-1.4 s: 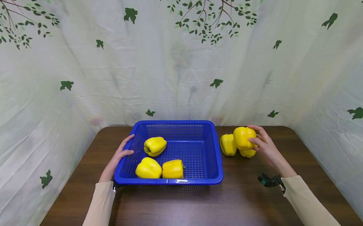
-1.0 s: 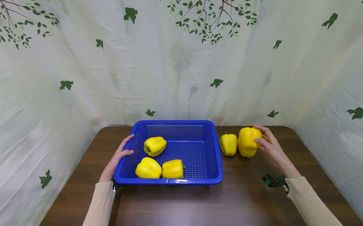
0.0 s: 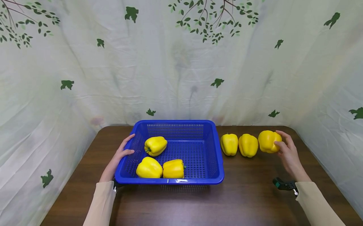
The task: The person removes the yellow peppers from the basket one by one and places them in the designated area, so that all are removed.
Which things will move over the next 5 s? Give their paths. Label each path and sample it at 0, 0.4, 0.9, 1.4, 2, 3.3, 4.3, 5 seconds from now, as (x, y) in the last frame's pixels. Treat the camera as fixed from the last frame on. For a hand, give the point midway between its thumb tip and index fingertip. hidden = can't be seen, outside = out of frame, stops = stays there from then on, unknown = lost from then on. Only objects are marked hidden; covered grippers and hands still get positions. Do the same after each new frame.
right hand: (270, 135) (270, 137) (267, 139) (264, 138) (270, 137) (243, 132) (208, 134) (185, 139)

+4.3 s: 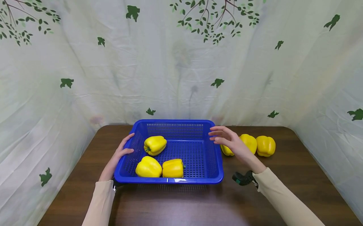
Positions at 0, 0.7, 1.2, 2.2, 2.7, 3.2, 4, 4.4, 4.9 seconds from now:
yellow bell pepper: (173, 169) (173, 169) (173, 169) (172, 169) (174, 161) (174, 159) (176, 158) (177, 154) (178, 147)
right hand: (207, 134) (185, 139) (173, 153) (168, 166) (169, 155) (169, 154) (169, 153) (171, 149) (173, 143)

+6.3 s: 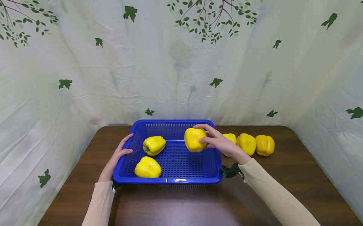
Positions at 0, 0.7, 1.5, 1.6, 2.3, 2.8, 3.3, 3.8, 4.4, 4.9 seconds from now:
yellow bell pepper: (195, 139) (210, 137) (227, 138) (229, 139) (236, 147) (235, 153) (234, 158) (234, 163) stops
right hand: (191, 133) (207, 130) (224, 132) (226, 133) (233, 141) (232, 147) (232, 152) (232, 156) stops

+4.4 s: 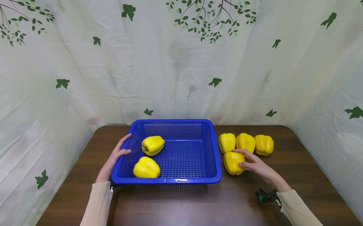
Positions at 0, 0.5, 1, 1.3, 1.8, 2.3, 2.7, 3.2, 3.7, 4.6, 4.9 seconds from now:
right hand: (231, 157) (230, 156) (230, 156) (232, 153) (235, 147) (228, 141) (216, 138) (199, 137) (184, 138) (164, 146) (159, 149)

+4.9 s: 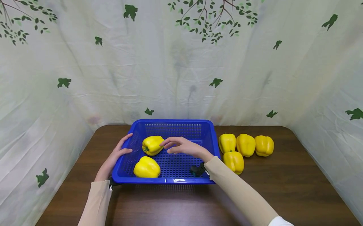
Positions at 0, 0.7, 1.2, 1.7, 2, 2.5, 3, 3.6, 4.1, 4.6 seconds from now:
yellow bell pepper: (147, 168) (147, 168) (147, 168) (147, 168) (147, 168) (149, 168) (155, 164) (163, 156) (172, 150) (181, 146)
right hand: (159, 149) (145, 159) (142, 162) (142, 165) (143, 165) (143, 164) (149, 159) (158, 150) (167, 144) (178, 140)

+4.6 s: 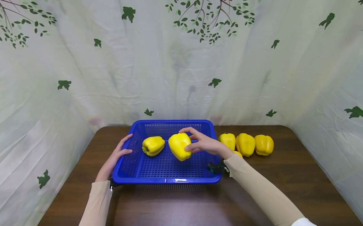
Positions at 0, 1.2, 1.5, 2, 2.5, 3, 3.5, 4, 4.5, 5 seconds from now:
yellow bell pepper: (180, 146) (205, 139) (213, 138) (225, 140) (233, 142) (241, 145) (248, 149) (254, 154) (255, 161) (255, 164)
right hand: (177, 140) (203, 133) (212, 132) (224, 134) (231, 136) (240, 140) (249, 145) (253, 148) (255, 156) (254, 159)

